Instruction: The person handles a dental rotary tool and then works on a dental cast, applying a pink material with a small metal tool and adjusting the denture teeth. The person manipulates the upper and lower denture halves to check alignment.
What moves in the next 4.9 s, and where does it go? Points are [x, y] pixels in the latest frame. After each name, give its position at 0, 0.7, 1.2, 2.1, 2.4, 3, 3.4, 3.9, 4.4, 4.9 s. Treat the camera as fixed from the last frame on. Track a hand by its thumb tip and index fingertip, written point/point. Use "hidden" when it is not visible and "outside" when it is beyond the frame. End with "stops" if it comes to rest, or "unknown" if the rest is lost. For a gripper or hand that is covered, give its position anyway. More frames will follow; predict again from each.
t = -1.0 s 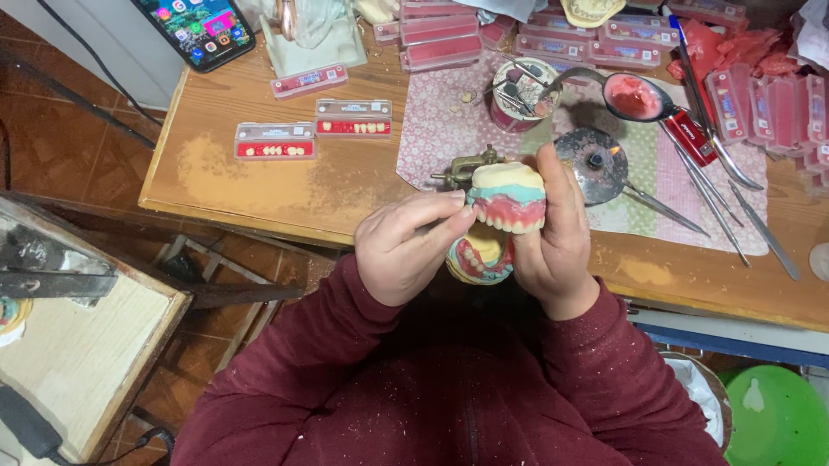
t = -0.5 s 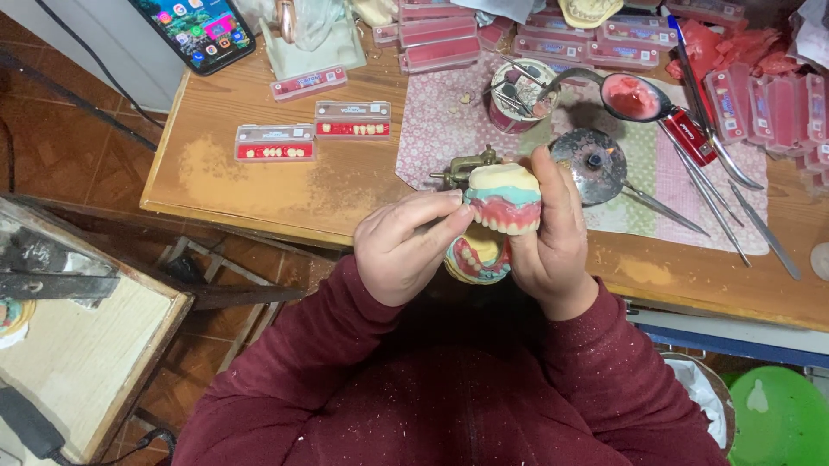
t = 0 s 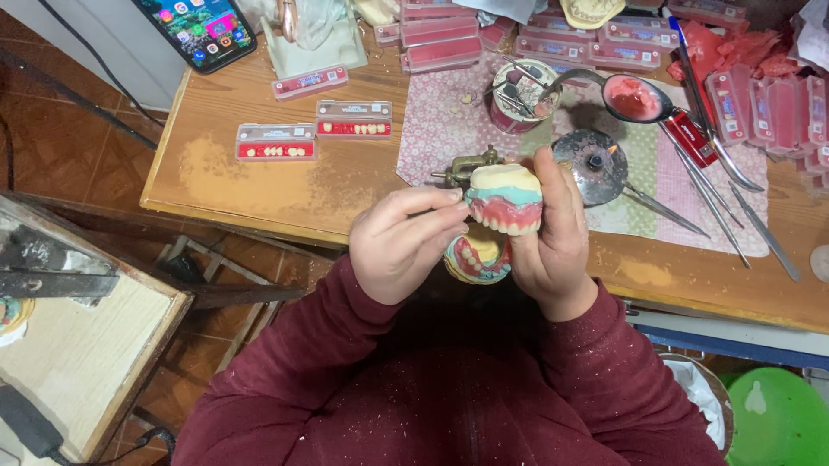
dental casts with wax dentures on a hinged articulator: [495, 217] [496, 216] [496, 216] [495, 217] [496, 216] [496, 212] [502, 210] [508, 217] [513, 233] [528, 233]
left hand: [463, 226]/[463, 211] [476, 221]/[468, 215] [475, 220]/[467, 214] [476, 222]/[464, 214] [475, 220]/[464, 216] [459, 268]/[476, 151] [473, 256]/[483, 143] [486, 257]/[500, 162] [477, 276]/[526, 185] [503, 296]/[539, 178]
right hand: [513, 203]/[544, 149] [515, 202]/[544, 148] [512, 201]/[543, 147] [513, 203]/[543, 150] [512, 204]/[543, 149] [516, 202]/[540, 136] [508, 295]/[554, 126] [488, 268]/[548, 156] [493, 278]/[540, 170] [509, 289]/[545, 175]

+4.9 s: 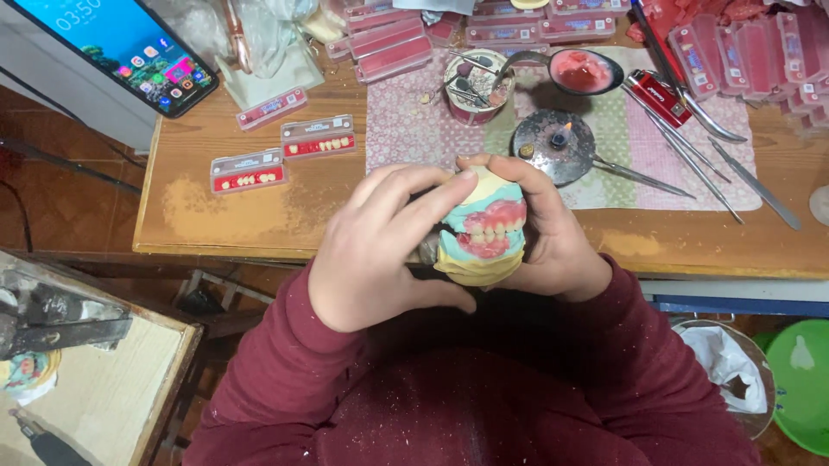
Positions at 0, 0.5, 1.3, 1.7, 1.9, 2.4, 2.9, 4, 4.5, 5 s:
dental casts with wax dentures on a hinged articulator: [483, 227] [485, 225] [483, 229] [472, 229] [463, 227] [460, 223] [459, 226] [465, 225] [464, 225] [470, 221]
left hand: [466, 292]/[471, 173] [452, 223]/[461, 167] [447, 224]/[458, 173] [427, 218]/[453, 172] [423, 208]/[448, 169] [421, 202]/[448, 166] [411, 202]/[432, 163] [439, 229]/[430, 224] [440, 229]/[431, 225] [427, 199]/[427, 123]
right hand: [482, 283]/[496, 166] [461, 283]/[499, 170] [462, 280]/[497, 176] [452, 279]/[483, 184] [441, 269]/[471, 181] [438, 270]/[475, 165] [443, 270]/[484, 174] [441, 262]/[486, 173] [440, 261]/[483, 173] [449, 265]/[497, 160]

